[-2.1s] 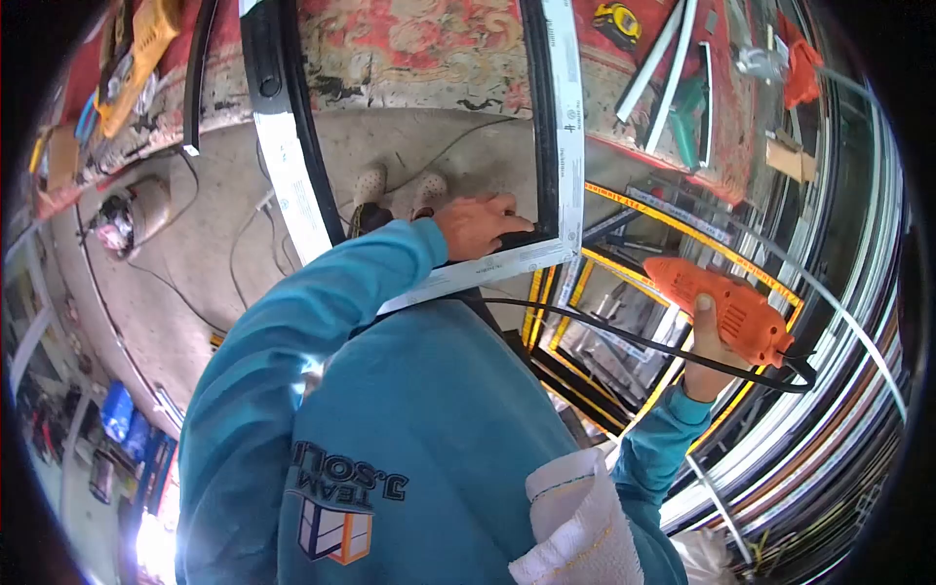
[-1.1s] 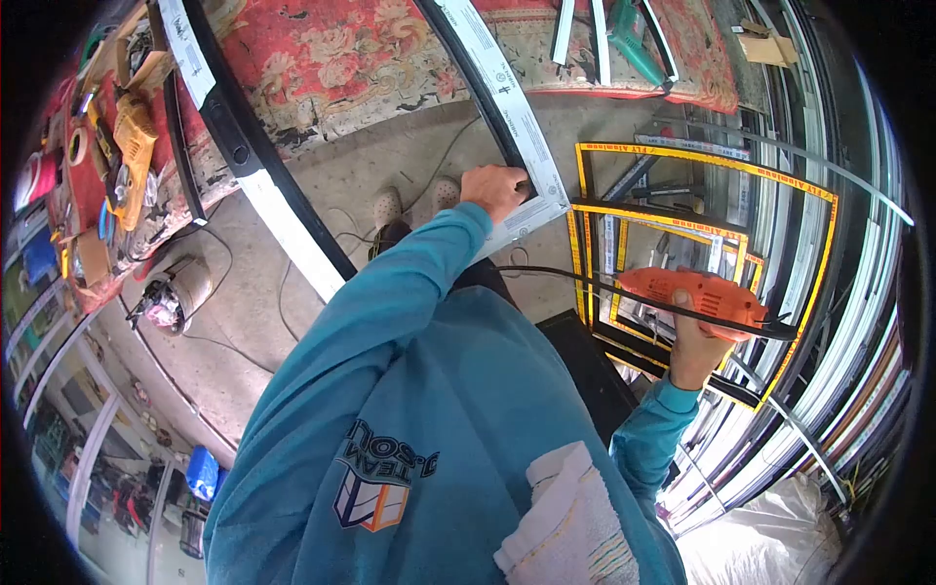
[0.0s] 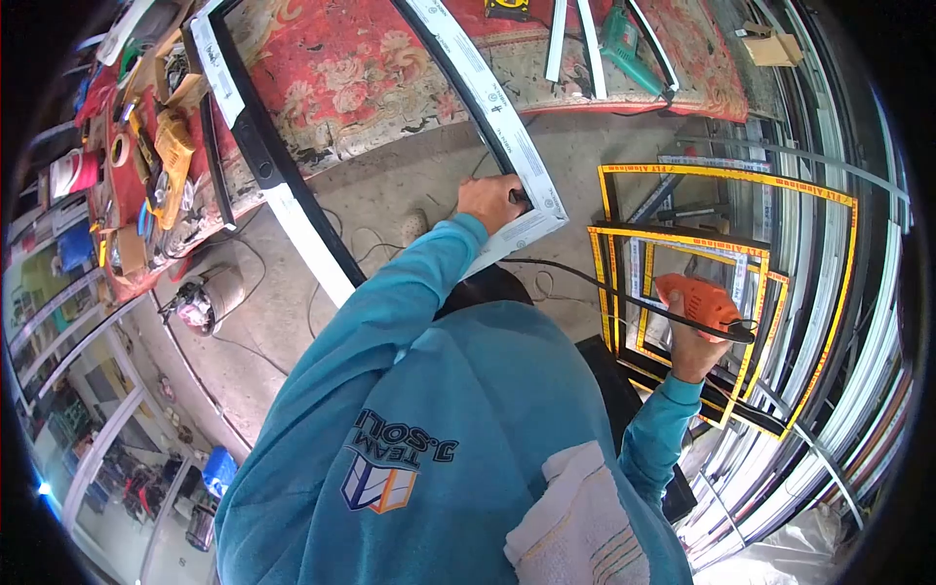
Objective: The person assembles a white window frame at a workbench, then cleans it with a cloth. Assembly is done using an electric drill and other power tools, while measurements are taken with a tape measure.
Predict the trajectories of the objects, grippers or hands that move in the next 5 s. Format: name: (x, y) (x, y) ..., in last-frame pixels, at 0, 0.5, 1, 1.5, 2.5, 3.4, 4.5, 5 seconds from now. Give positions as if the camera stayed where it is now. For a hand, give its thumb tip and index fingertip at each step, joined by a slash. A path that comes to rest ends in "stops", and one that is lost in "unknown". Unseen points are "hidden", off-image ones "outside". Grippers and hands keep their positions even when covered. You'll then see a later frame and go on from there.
white window frame: (373, 124) (344, 112) stops
orange electric drill: (699, 306) (700, 307) (694, 301) (698, 293) (668, 223) (423, 441) (326, 502) (265, 425)
left hand: (522, 208)/(518, 192) (519, 194)/(494, 147) (492, 145)/(479, 122) (435, 202)/(430, 198) (462, 229)/(461, 223) (406, 470)/(430, 433) (335, 517)/(328, 499) (281, 438)/(272, 424)
right hand: (676, 294)/(704, 283) (678, 296)/(709, 286) (673, 291)/(702, 281) (678, 282)/(706, 273) (633, 227)/(675, 190) (475, 481)/(455, 500) outside outside

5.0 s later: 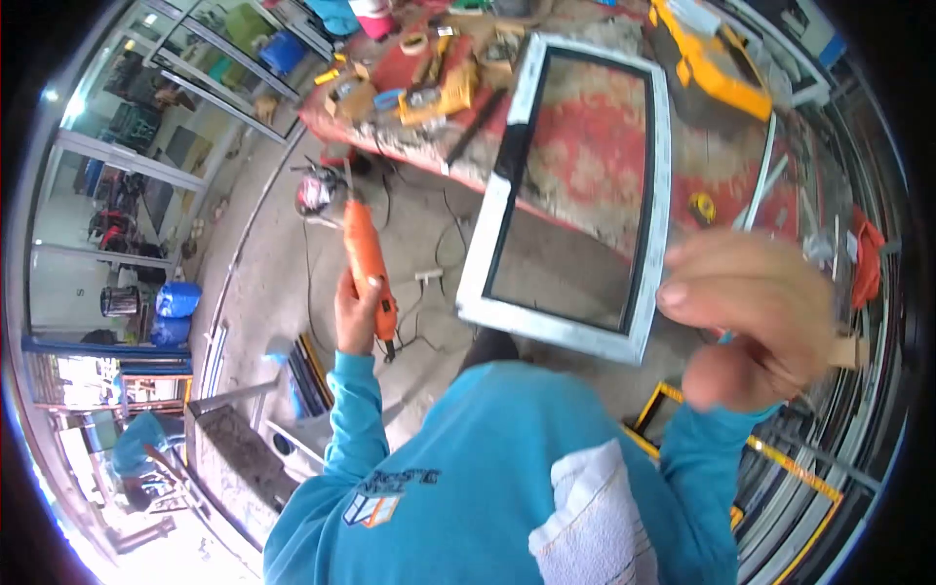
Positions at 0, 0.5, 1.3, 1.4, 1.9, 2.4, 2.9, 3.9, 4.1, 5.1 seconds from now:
orange electric drill: (367, 266) (427, 155) (466, 113) (465, 112) (458, 121) stops
pair of long white strips: (763, 178) (763, 178) (763, 178) (763, 178) (763, 178) (763, 178) (779, 208) (805, 256) (851, 286) (827, 336)
short white strip: (768, 285) (768, 285) (768, 285) (768, 285) (768, 285) (768, 285) (768, 285) (768, 285) (768, 285) (788, 278)
left hand: (379, 279)/(373, 271) (432, 174)/(418, 166) (465, 124)/(446, 111) (456, 126)/(444, 124) (475, 265)/(461, 272) (474, 263)/(456, 269) (476, 260)/(465, 266) (471, 256)/(461, 261) (470, 261)/(450, 264) (538, 357)/(523, 358)
right hand: (672, 386)/(674, 299) (640, 332)/(651, 321) (624, 338)/(639, 333) (627, 334)/(641, 335) (640, 329)/(653, 327) (632, 326)/(654, 307) (704, 265)/(733, 270) (729, 370)/(728, 372) (774, 379)/(777, 380) (764, 307)/(771, 310)

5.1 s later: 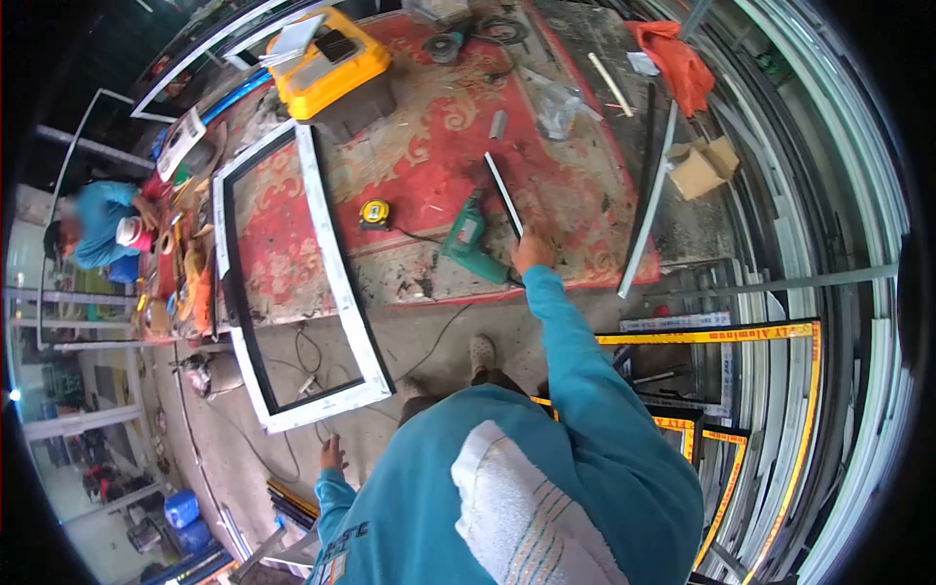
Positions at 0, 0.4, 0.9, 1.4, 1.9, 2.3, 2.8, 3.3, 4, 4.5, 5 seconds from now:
white window frame: (285, 278) (285, 278) (285, 278) (285, 278) (285, 278) (285, 278) (287, 276) (306, 270) (390, 259) (388, 264) (368, 257)
short white strip: (505, 195) (610, 201) (603, 234) (603, 234) hidden hidden hidden hidden hidden hidden hidden
green electric drill: (469, 241) (469, 241) (499, 238) (595, 233) (603, 238) stops
yellow tape measure: (374, 215) (374, 215) (374, 215) (374, 215) (374, 215) (559, 217) (565, 209) stops
left hand: (331, 434)/(334, 436) (359, 463)/(363, 464) (348, 462)/(352, 460) (370, 492)/(369, 487) (340, 478)/(344, 477) (292, 457)/(293, 459) (272, 405)/(262, 409) (299, 409)/(312, 416) (279, 322)/(309, 322) (315, 331)/(326, 326) (308, 325)/(318, 324)
right hand: (517, 239)/(531, 232) (581, 240)/(603, 234) (500, 277)/(513, 235) (537, 244)/(554, 219) (409, 231)/(415, 227) (575, 214)/(580, 213) (501, 263)/(512, 253) (439, 375)/(407, 379) (513, 390)/(524, 382) (557, 310)/(571, 292) (519, 258)/(527, 242)

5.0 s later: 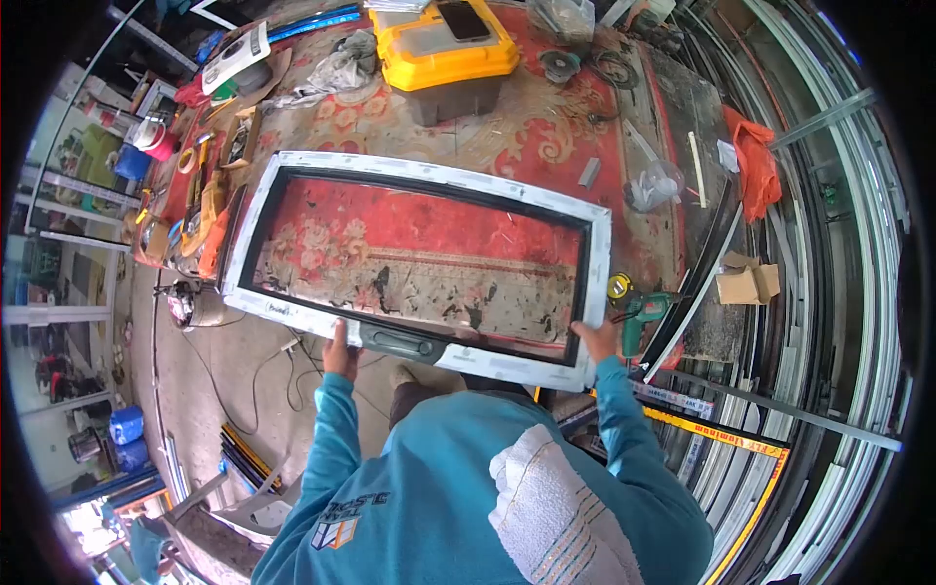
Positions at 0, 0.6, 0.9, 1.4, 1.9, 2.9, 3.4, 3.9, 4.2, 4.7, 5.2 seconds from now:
white window frame: (417, 260) (420, 234) (415, 230) (415, 230) (415, 230) (332, 237) (348, 232) (376, 217) (276, 352) stops
left hand: (340, 321)/(348, 320) (348, 296)/(360, 303) (351, 338)/(358, 343) (368, 461)/(369, 467) (372, 471)/(402, 463) (389, 513)/(402, 492) (406, 543)/(410, 534) (440, 559)/(456, 552) (390, 557)/(401, 547) (448, 512)/(460, 497) (394, 565)/(406, 538)
right hand: (577, 323)/(586, 308) (575, 269)/(599, 250) (521, 238)/(530, 229) (618, 180)/(625, 182) (491, 231)/(492, 214) (416, 310)/(415, 274) (424, 298)/(400, 281) (432, 265)/(428, 248) (308, 370)/(296, 358) (306, 366)/(297, 349) (317, 363)/(314, 342)

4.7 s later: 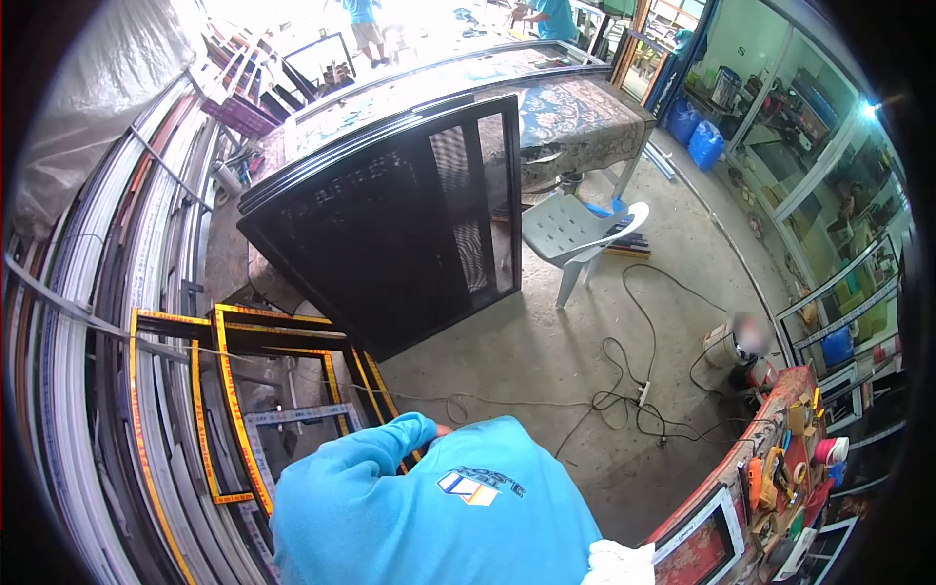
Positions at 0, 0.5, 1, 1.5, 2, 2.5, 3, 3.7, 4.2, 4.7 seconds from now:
white window frame: (695, 556) (695, 556) outside outside outside outside stops
left hand: (454, 436)/(447, 442) (496, 413)/(497, 436) (525, 402)/(519, 396) (514, 429)/(503, 425) (593, 385)/(586, 381) (646, 375)/(641, 373) (685, 346)/(679, 343) (736, 460)/(737, 453) (732, 473)/(734, 463) (739, 483)/(739, 476)
right hand: (654, 498)/(665, 498) (646, 503)/(653, 508) (589, 583)/outside outside (610, 579)/outside (611, 578)/outside (620, 458)/(609, 468) (744, 491)/(743, 494) (743, 497)/(742, 498) (755, 496)/(751, 497)

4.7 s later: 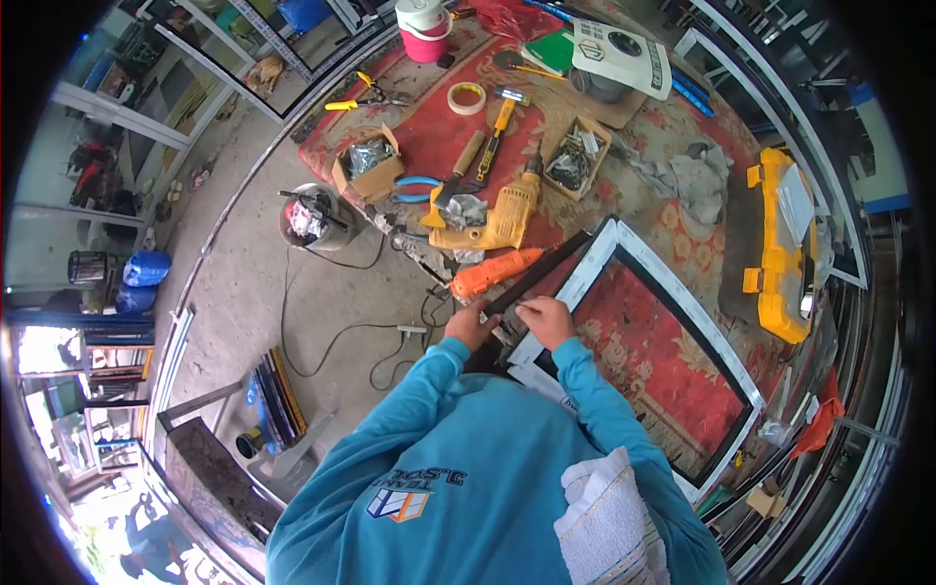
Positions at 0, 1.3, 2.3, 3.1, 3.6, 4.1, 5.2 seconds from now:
white window frame: (643, 358) (643, 358) (643, 376) (648, 383) (638, 371) (653, 382) (651, 383)
left hand: (499, 323)/(487, 308) (434, 378)/(441, 388) (481, 363)/(474, 376) (503, 332)/(491, 322) (518, 343)/(499, 323) (520, 345)/(505, 324) (492, 339)/(474, 313)
right hand: (520, 309)/(522, 305) (604, 307)/(607, 324) (611, 435)/(629, 431) (664, 477)/(663, 481) (661, 478)/(658, 488) (710, 453)/(716, 448) (728, 432)/(738, 422)

